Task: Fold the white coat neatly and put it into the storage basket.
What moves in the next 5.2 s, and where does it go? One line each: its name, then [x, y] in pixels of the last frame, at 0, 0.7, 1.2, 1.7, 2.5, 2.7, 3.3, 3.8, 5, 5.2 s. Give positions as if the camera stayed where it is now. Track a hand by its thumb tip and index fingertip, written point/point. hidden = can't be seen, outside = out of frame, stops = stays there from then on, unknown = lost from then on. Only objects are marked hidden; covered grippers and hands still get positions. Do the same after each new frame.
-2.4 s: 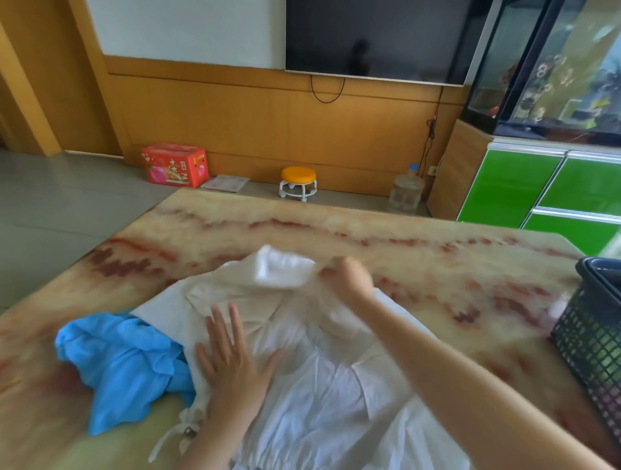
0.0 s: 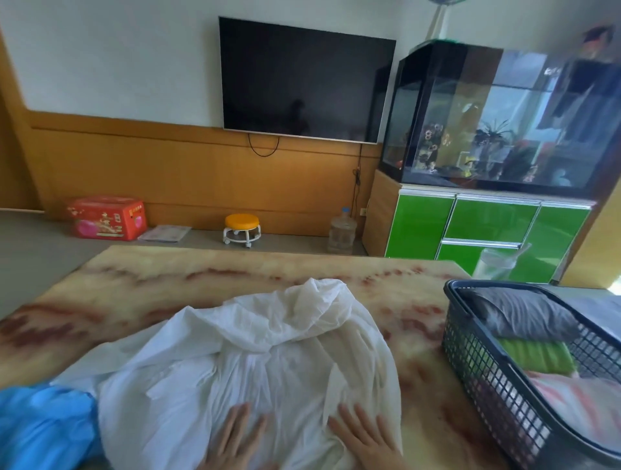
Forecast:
white hooded coat: [267, 378] [264, 371] [264, 371] [264, 371] [264, 371] [264, 371] [264, 371] [264, 371] [250, 389] [256, 394]

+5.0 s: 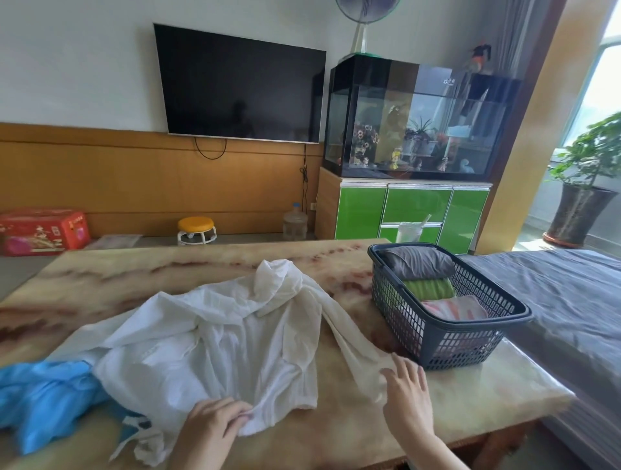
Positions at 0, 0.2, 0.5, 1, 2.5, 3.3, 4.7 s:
white hooded coat: [223, 349] [228, 350] [230, 350] [246, 361] [262, 380] [251, 365] [244, 348]
left hand: [249, 418]/[248, 410] [259, 412]/[267, 404] [238, 396]/[243, 384] [246, 430]/[246, 453] [187, 410]/[193, 365] [203, 304]/[194, 321] [231, 350]/[217, 315]
right hand: [386, 427]/[380, 391] [324, 406]/[316, 358] [287, 416]/[287, 401] [381, 429]/[372, 416] [330, 399]/[327, 380] [264, 319]/[276, 281] [274, 245]/[280, 209]

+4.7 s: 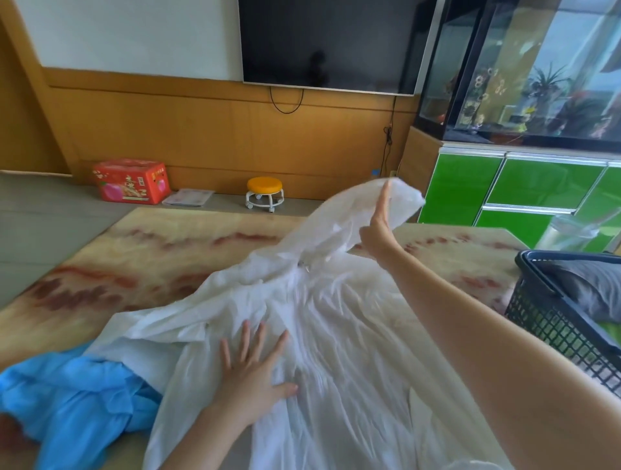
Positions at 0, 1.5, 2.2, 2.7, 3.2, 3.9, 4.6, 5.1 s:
white hooded coat: [310, 349] [315, 371] [323, 371] [303, 373] [311, 370] [324, 371] [313, 370] [304, 372]
left hand: [302, 380]/[286, 323] [230, 351]/[220, 331] [178, 320]/[154, 306] [119, 303]/[123, 278] [91, 329]/[92, 325] [178, 334]/[172, 325] [59, 329]/[70, 300] outside
right hand: [369, 234]/[384, 181] [372, 383]/[388, 330] outside/[170, 439] [139, 463]/outside [144, 416]/[154, 372] [270, 371]/[250, 375] [165, 411]/[178, 378] [170, 424]/[167, 401]

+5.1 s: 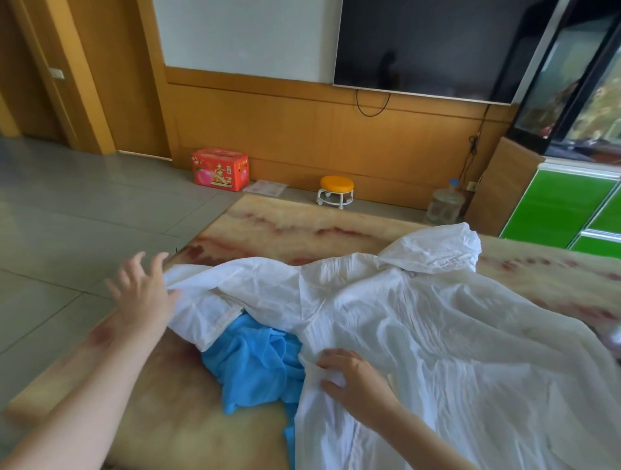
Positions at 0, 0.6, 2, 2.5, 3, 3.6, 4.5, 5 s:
white hooded coat: [432, 359] [423, 357] [407, 333] [393, 335] [406, 347] [394, 329] [399, 336] [413, 340]
left hand: [177, 297]/[161, 262] [136, 255]/[117, 243] [284, 309]/[280, 291] [285, 307]/[276, 290] [353, 267]/[349, 255] [438, 334]/[423, 319] [440, 321]/[425, 318] [445, 319]/[427, 293]
right hand: [320, 376]/[312, 358] [329, 335]/[312, 330] [343, 265]/[340, 244] [338, 264]/[335, 246] [449, 265]/[457, 260] [433, 255]/[449, 257] [456, 263]/[457, 267] [489, 281]/[503, 283]

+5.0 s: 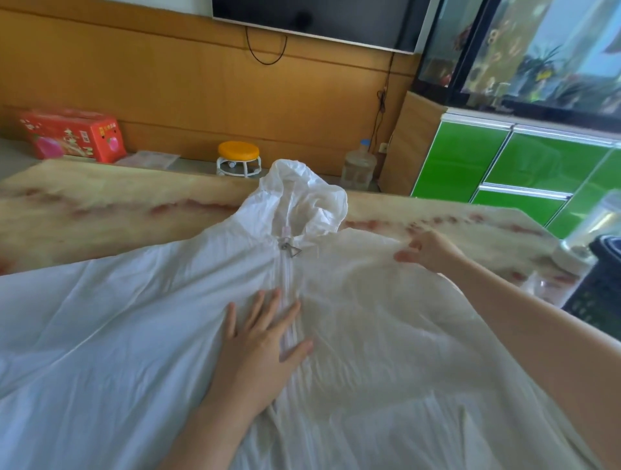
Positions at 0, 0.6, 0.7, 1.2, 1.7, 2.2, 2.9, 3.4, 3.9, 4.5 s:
white hooded coat: [286, 363] [302, 388] [306, 402] outside outside outside hidden outside hidden hidden
left hand: [309, 344]/[301, 288] [320, 335]/[301, 291] [314, 338]/[301, 296] outside unknown
right hand: [392, 253]/[408, 253] [475, 289]/[480, 270] [484, 295]/[487, 265] outside outside outside unknown

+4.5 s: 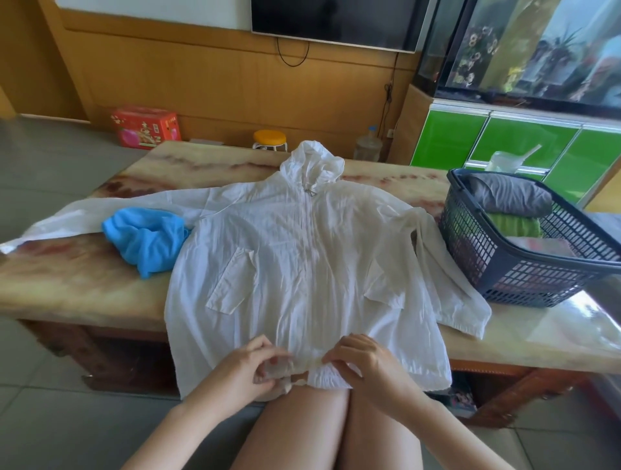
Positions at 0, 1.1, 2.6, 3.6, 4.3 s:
white hooded coat: [306, 276] [304, 275] [316, 248] [308, 265] [320, 250]
left hand: [282, 379]/[296, 355] [232, 282]/[223, 265] [391, 224]/[396, 217] [397, 256]/[405, 255] [372, 197]/[373, 207]
right hand: [332, 360]/[322, 362] [334, 304]/[326, 282] [424, 198]/[419, 191] [467, 302]/[504, 306] [383, 203]/[372, 197]

